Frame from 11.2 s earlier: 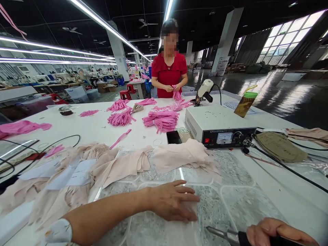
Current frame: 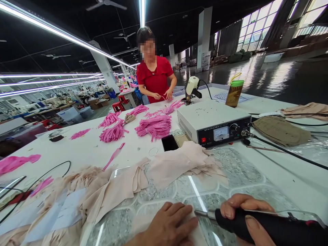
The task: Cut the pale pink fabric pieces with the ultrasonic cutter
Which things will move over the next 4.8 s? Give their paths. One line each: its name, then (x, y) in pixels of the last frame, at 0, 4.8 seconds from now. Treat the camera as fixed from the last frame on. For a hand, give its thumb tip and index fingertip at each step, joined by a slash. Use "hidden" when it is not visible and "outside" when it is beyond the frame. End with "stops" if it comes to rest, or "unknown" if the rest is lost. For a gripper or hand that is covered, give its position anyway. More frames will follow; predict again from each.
black handheld ultrasonic cutter: (261, 226) outside
pale pink fabric piece: (167, 229) outside
left hand: outside/(196, 221) outside
right hand: (244, 212)/(247, 211) outside/(269, 244)

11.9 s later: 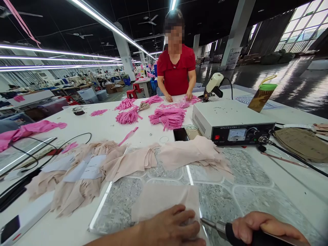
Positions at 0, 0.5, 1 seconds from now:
left hand: outside/(201, 242) outside/(200, 242) outside/(197, 226)

